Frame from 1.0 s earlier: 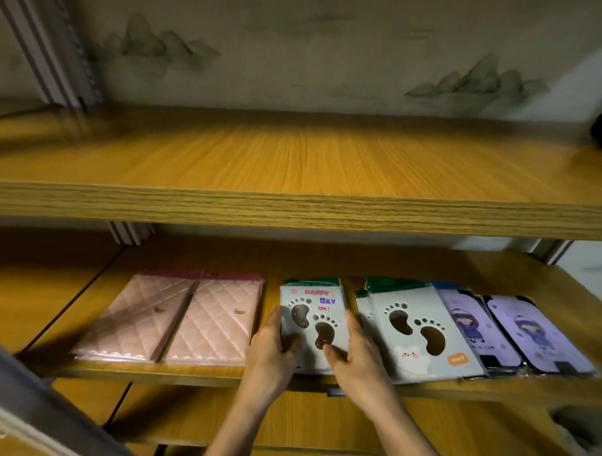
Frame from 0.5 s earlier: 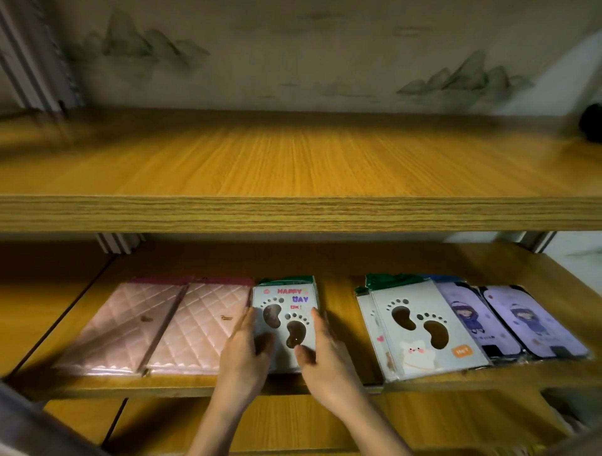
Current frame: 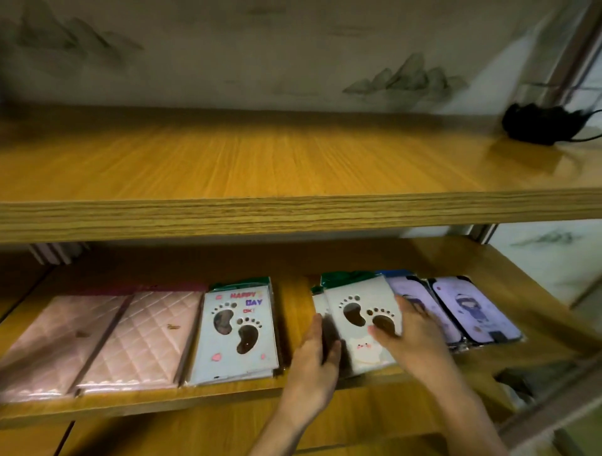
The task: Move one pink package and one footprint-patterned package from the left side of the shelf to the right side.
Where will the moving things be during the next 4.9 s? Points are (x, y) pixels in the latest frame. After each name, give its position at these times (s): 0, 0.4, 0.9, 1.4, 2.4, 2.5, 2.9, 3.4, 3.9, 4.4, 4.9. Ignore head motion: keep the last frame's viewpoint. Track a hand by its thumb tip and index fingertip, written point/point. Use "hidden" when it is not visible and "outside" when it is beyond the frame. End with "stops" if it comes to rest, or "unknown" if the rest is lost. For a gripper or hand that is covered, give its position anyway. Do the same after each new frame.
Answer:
footprint package with white cat: (362, 322) (344, 326) (326, 321) (320, 319) stops
purple cartoon girl package: (421, 306) (421, 306) (421, 306) (421, 306) (461, 295) (477, 295) (482, 305) (482, 305) (482, 305) (476, 306) (461, 303)
stack of purple cartoon girl packages: hidden hidden hidden hidden (451, 308) (451, 308) (452, 310) (423, 309) (401, 308) (398, 312) (398, 312)
left hand: (340, 335)/(325, 299) (335, 337)/(312, 305) (323, 338)/(301, 303) (306, 336)/(295, 290) (476, 305)/(441, 279) (490, 307)/(455, 285) (424, 310)/(405, 284) (417, 323)/(405, 297) (402, 323)/(380, 291) (490, 319)/(471, 292) (473, 317)/(461, 293)
right hand: (362, 322)/(385, 295) (345, 334)/(364, 286) (330, 335)/(351, 290) (334, 329)/(345, 285) (481, 317)/(476, 279) (498, 317)/(494, 282) (466, 322)/(457, 281) (426, 325)/(426, 286) (419, 320)/(419, 283) (496, 311)/(490, 290) (484, 312)/(475, 285)

